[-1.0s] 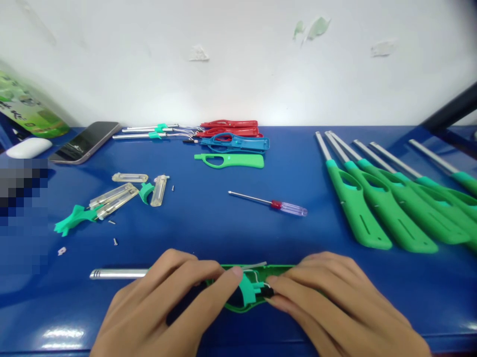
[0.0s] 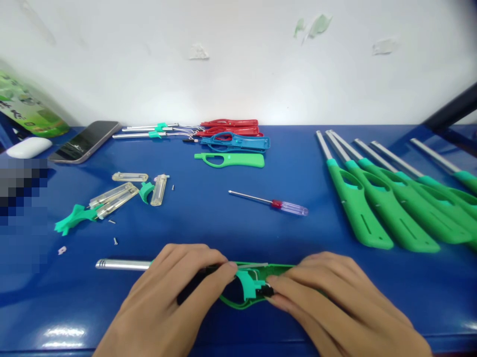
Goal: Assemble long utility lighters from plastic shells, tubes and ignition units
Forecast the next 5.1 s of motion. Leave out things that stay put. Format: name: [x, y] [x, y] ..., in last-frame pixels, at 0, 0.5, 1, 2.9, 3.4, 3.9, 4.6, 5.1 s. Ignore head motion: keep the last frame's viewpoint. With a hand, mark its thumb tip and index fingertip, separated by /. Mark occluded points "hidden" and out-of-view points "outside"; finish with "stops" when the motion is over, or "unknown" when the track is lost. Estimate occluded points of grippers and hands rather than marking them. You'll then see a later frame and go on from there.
green plastic lighter shell half: [274, 273] [274, 273] [276, 273] [273, 282] stops
metal lighter tube with teal collar: [143, 265] [145, 267] [145, 267] [129, 271] [159, 270] [163, 271] stops
left hand: [202, 283]/[234, 270] [205, 286]/[231, 270] [217, 313]/[238, 277] [207, 284]/[233, 262] [161, 276]/[192, 269] [42, 191]/[81, 183] [154, 201]/[147, 196] [158, 203]/[156, 196]

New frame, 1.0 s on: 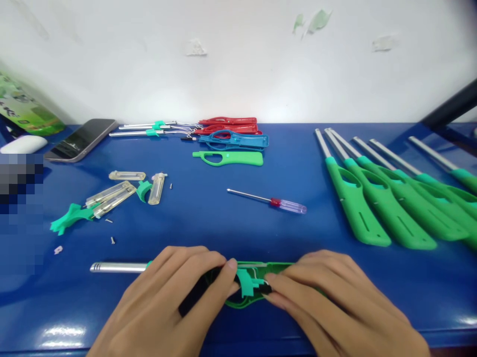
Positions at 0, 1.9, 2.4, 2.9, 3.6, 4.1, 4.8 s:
green plastic lighter shell half: [274, 271] [271, 280] stops
metal lighter tube with teal collar: [143, 267] [127, 270] [157, 269] [161, 270] stops
clear plastic fuel tank: [157, 188] [157, 188] [157, 188] [157, 188] [157, 188] [159, 189] [161, 207]
left hand: [215, 311]/[237, 275] [205, 283]/[231, 261] [159, 275]/[190, 268] [35, 190]/[76, 182] [152, 200]/[144, 195] [156, 202]/[154, 195] [163, 218]/[172, 213]

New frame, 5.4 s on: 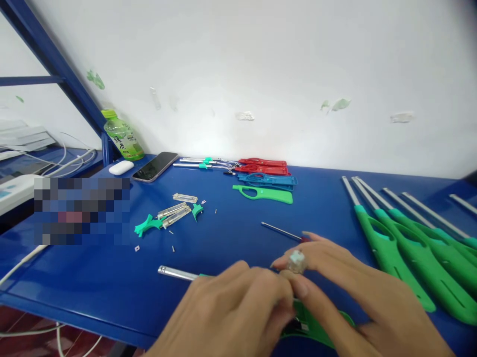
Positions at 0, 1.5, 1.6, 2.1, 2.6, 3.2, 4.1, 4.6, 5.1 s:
clear plastic fuel tank: [296, 262] [303, 249] [299, 254] [289, 264] [300, 265] [293, 270] [284, 274] [281, 278] [277, 283]
left hand: [274, 293]/[276, 298] [232, 211]/[229, 216] [241, 223]/[245, 220] [254, 245]/[259, 256] [280, 256]/[271, 269] [294, 269]/[279, 281] [286, 257]/[265, 293] [275, 258]/[262, 286] [275, 261]/[264, 296]
right hand: [296, 273]/[286, 269] [305, 254]/[295, 254] [300, 259]/[291, 258] [278, 265]/[282, 261] [294, 259]/[303, 268] [304, 255]/[307, 272] [314, 270]/[289, 276] unknown

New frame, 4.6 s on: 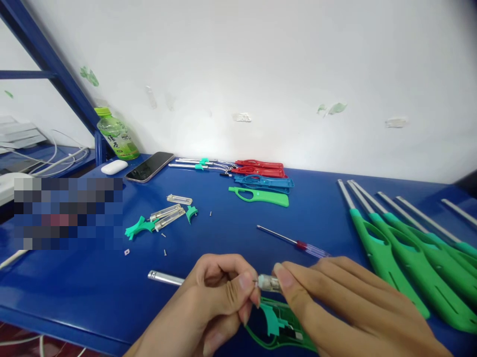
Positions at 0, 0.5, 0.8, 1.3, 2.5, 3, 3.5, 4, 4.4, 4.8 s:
green plastic lighter shell half: [289, 325] [289, 325] [289, 325] [306, 329] [306, 328] [305, 322] [304, 322] [304, 325] [302, 327] [304, 321]
metal lighter tube with teal collar: [173, 281] [173, 281] [173, 281] [190, 279] [199, 281] [200, 279] [198, 280] [196, 283] [193, 283] [197, 281]
clear plastic fuel tank: [275, 285] [271, 290] [295, 275] [303, 301] [310, 299] [312, 290] [310, 291] [310, 297] [306, 295] [314, 294]
left hand: [269, 265]/[255, 294] [269, 268]/[257, 305] [269, 256]/[265, 293] [269, 283]/[287, 293] [272, 284]/[283, 301] [271, 284]/[287, 295] [268, 286]/[282, 299] [265, 287]/[280, 303] [261, 292]/[279, 302] [268, 284]/[282, 294]

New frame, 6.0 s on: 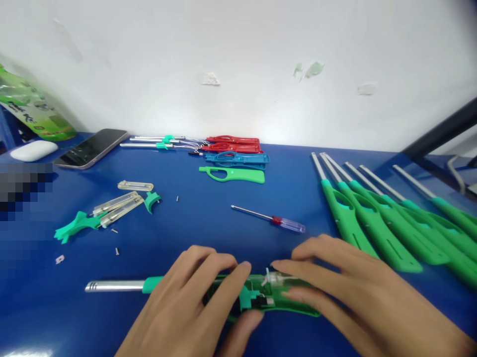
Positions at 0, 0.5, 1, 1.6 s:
left hand: [245, 293]/[251, 270] [247, 302]/[253, 283] unknown
right hand: [297, 287]/[277, 281] [303, 294]/[281, 282] [308, 294]/[281, 276] [302, 298]/[275, 278]

